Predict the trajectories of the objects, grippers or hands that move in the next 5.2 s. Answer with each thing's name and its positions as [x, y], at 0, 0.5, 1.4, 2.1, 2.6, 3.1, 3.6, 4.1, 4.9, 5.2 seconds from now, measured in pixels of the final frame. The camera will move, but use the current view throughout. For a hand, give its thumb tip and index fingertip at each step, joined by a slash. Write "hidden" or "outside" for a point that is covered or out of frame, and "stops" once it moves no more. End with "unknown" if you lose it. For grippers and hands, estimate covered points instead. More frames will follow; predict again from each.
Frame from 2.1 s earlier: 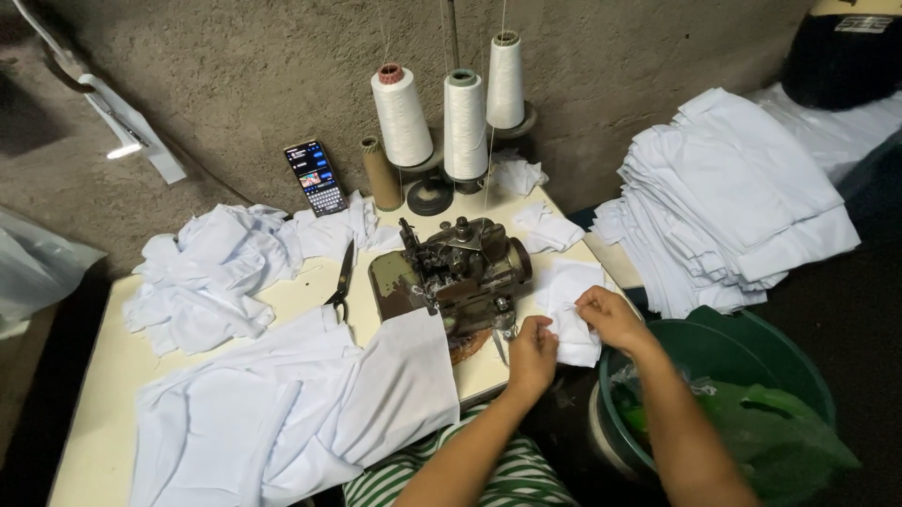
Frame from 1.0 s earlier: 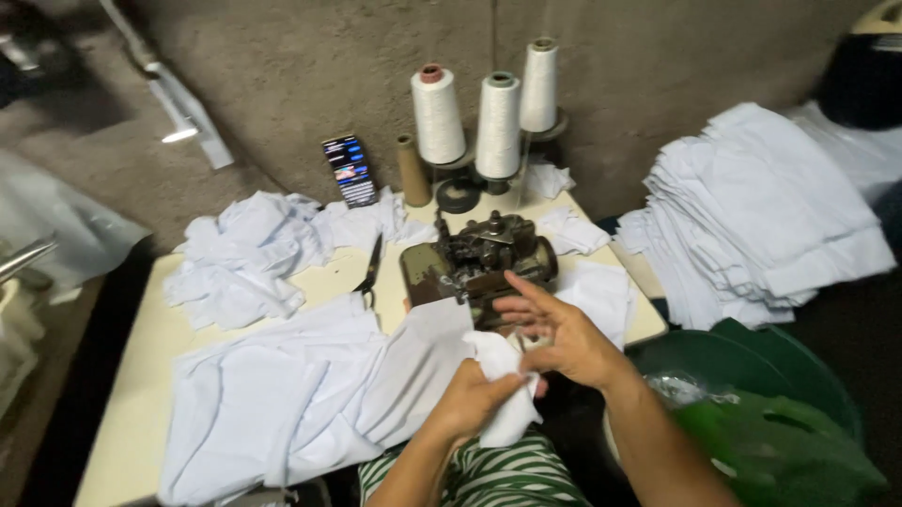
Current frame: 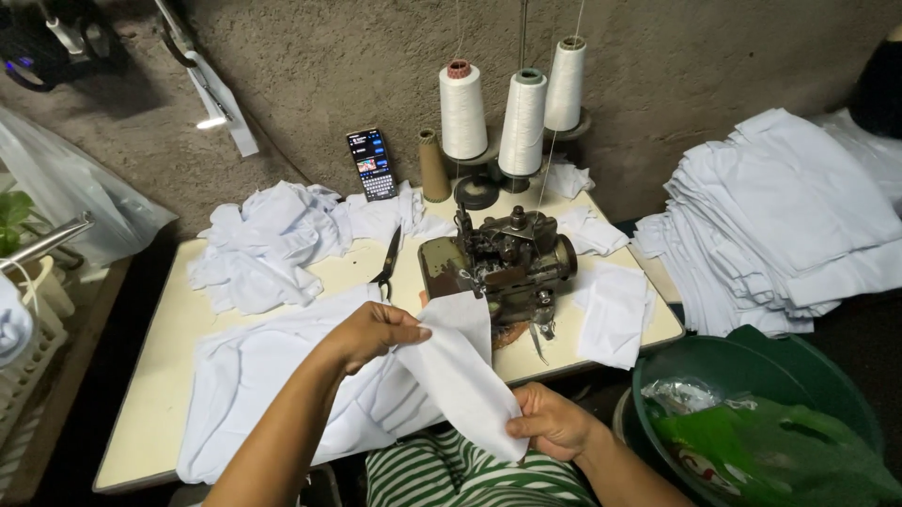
white fabric cuff strip: [462, 389] [479, 383] [487, 362] [486, 383] [489, 367] [483, 344] [482, 333] [474, 299] [456, 266] [451, 261]
white garment piece: [366, 390] [366, 390] [366, 390] [384, 358] [393, 352] [389, 338] [394, 333] [394, 331] [386, 336] [381, 336]
left hand: [427, 335]/[422, 336] [461, 337]/[436, 337] [473, 293]/[462, 284] [490, 327]/[473, 313] [476, 343]/[487, 315] [482, 333]/[488, 311] [485, 328]/[488, 307] [470, 349]/[487, 310] [480, 319]/[482, 307] [482, 317]/[482, 314]
right hand: [507, 430]/[489, 421] [505, 444]/[501, 445] [501, 420]/[497, 422] [493, 430]/[502, 412] [499, 414]/[501, 412] [507, 333]/[489, 317] [509, 333]/[492, 328] [510, 326]/[495, 323] [502, 324]/[489, 315] [503, 323]/[490, 317]

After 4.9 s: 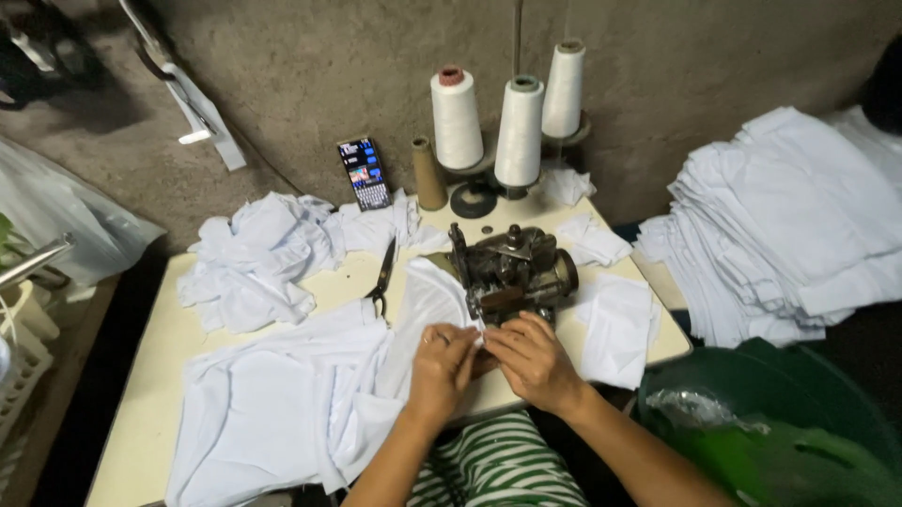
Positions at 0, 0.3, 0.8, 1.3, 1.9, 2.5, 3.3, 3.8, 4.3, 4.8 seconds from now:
white garment piece: [374, 376] [369, 375] [345, 382] [370, 394] [376, 400] [271, 227] stops
white garment piece: hidden hidden hidden hidden hidden [299, 402] [286, 403] [267, 406] [259, 407] [256, 404]
left hand: [477, 343]/[479, 331] [479, 341]/[479, 337] [452, 294]/[437, 263] [485, 355]/[486, 348] [392, 415]/[350, 348] [274, 317]/[215, 316] [359, 407]/[361, 411] [338, 386]/[343, 402] [339, 425]/[340, 406] [342, 419]/[351, 424]
right hand: [500, 348]/[486, 340] [502, 347]/[487, 342] [488, 397]/[490, 371] [461, 422]/[456, 400] [414, 408]/[405, 412] [419, 430]/[413, 415] [403, 417]/[398, 410] [349, 397]/[359, 394] [350, 412]/[349, 410] [343, 427]/[340, 417]

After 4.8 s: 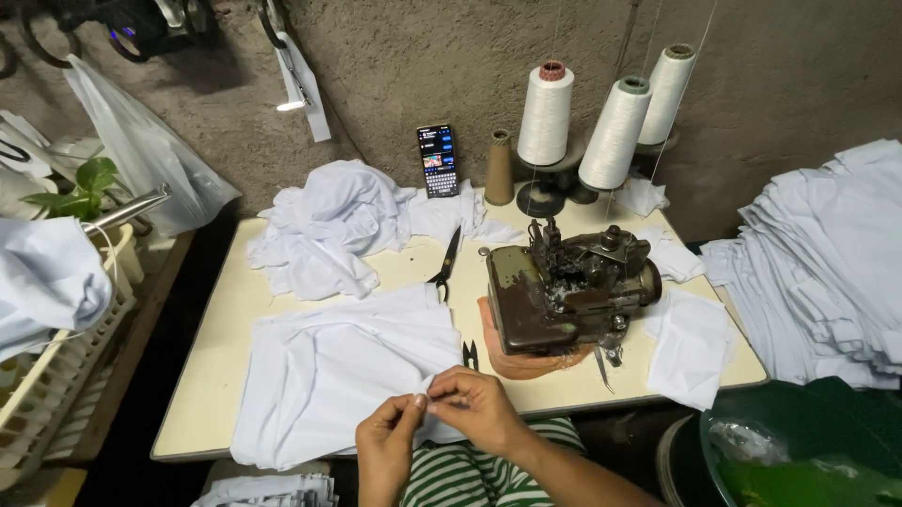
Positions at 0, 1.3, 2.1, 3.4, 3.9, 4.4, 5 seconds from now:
white garment piece: [347, 373] [365, 390] [448, 462] [513, 396] [567, 413] stops
white fabric cuff strip: hidden hidden hidden [713, 351] [702, 350] [798, 276] [720, 333]
left hand: [420, 400]/[428, 406] [441, 387]/[429, 367] [355, 423]/[353, 421] [582, 357]/[568, 315] [648, 414]/[648, 388] [646, 405]/[650, 392] [715, 320]/[702, 326]
right hand: [428, 407]/[426, 397] [446, 368]/[442, 381] [443, 409]/[443, 405] [547, 426]/[534, 428] [712, 394]/[692, 353] [821, 284]/[824, 280] [744, 306]/[741, 302]

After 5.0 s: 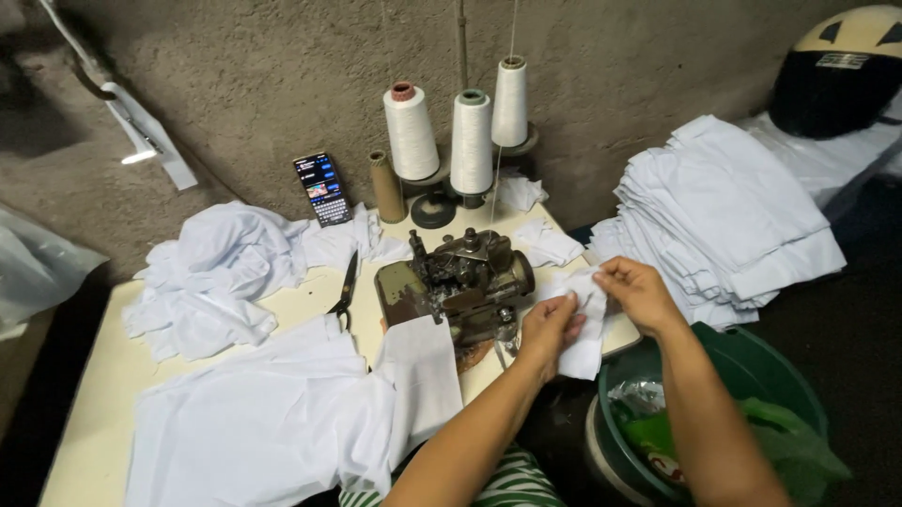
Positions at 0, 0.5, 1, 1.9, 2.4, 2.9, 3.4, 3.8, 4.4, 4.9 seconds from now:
white fabric cuff strip: [579, 304] [688, 272] [509, 348] [438, 400] [444, 413] [445, 392] [452, 395] [452, 396] [458, 395] [458, 379]
left hand: [575, 293]/[572, 301] [551, 333]/[541, 325] [507, 356]/[514, 356] [379, 358]/[370, 376] [403, 364]/[400, 357] [402, 334]/[395, 330] [428, 325]/[418, 317] [429, 328]/[418, 332] [435, 370]/[451, 330] [454, 379]/[453, 344]
right hand: [596, 276]/[594, 274] [749, 233]/[750, 240] [503, 406]/[501, 313] [478, 397]/[471, 399] [480, 474]/[453, 450] [487, 440]/[481, 442] [469, 453]/[490, 467] [472, 450]/[488, 453] [469, 449]/[470, 441] [470, 356]/[454, 346]

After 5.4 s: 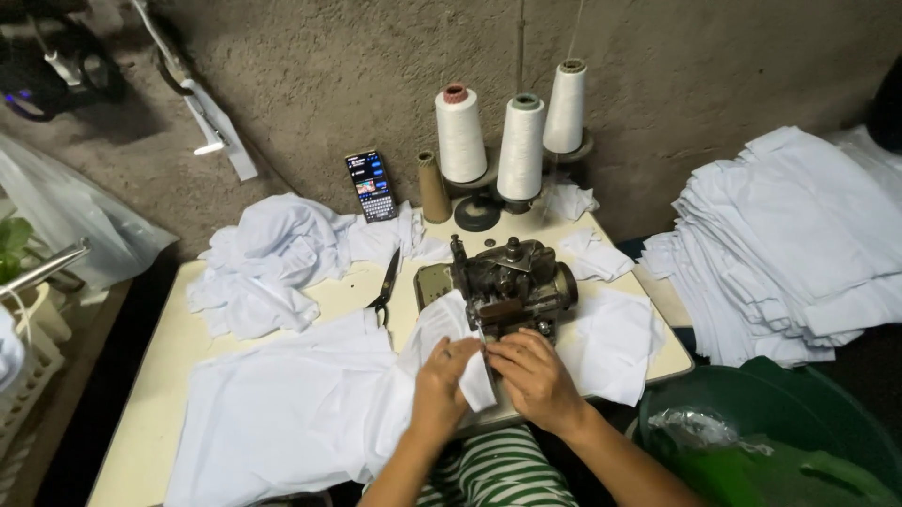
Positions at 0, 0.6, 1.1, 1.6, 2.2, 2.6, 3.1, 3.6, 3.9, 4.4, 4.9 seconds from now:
white garment piece: [395, 390] [394, 381] [379, 375] [325, 392] [325, 418] [360, 418] [365, 427] outside outside [321, 494] [318, 467]
white fabric cuff strip: [476, 369] [465, 329] [446, 303] hidden hidden hidden hidden hidden hidden [369, 476] hidden
left hand: [482, 373]/[482, 343] [469, 380]/[480, 358] [475, 363]/[480, 358] [470, 353]/[472, 338] [433, 330]/[438, 300] [500, 354]/[499, 345] [362, 429]/[356, 432] [410, 443]/[418, 435] [415, 500]/[404, 477] [330, 486]/[334, 455] [293, 474]/[295, 463]
right hand: [506, 367]/[490, 355] [501, 361]/[484, 353] [498, 360]/[481, 351] [497, 390]/[495, 366] [484, 413]/[483, 402] [481, 407]/[475, 387] [437, 414]/[435, 430] [417, 464]/[407, 390] [402, 465]/[400, 467] [419, 451]/[429, 446] [427, 382]/[419, 385]

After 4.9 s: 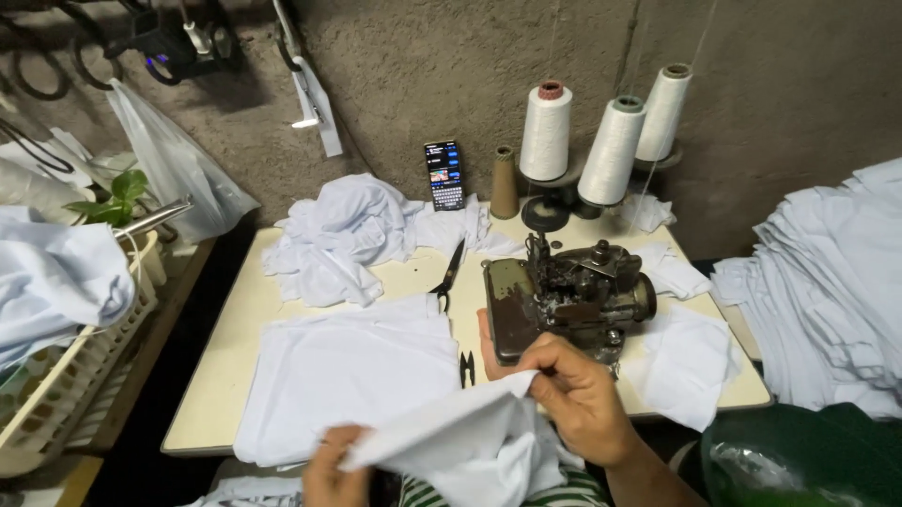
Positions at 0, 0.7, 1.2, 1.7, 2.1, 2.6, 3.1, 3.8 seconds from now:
white garment piece: [472, 442] [532, 407] [519, 398] [492, 409] stops
white fabric cuff strip: hidden [694, 365] [694, 365] [700, 352] [691, 369] [645, 412] [558, 434] [559, 413]
left hand: [368, 444]/[370, 434] [530, 324]/[519, 320] [563, 376]/[549, 337] [615, 406]/[613, 369] [595, 412]/[600, 395] [601, 445]/[563, 433] [574, 399]/[537, 406] [516, 336]/[514, 348]
right hand: [526, 377]/[517, 379] [525, 423]/[513, 419] [526, 453]/[523, 457] [646, 387]/[653, 380] [683, 359]/[681, 354] [665, 349]/[660, 343] [599, 435]/[581, 354] [577, 461]/[561, 452]

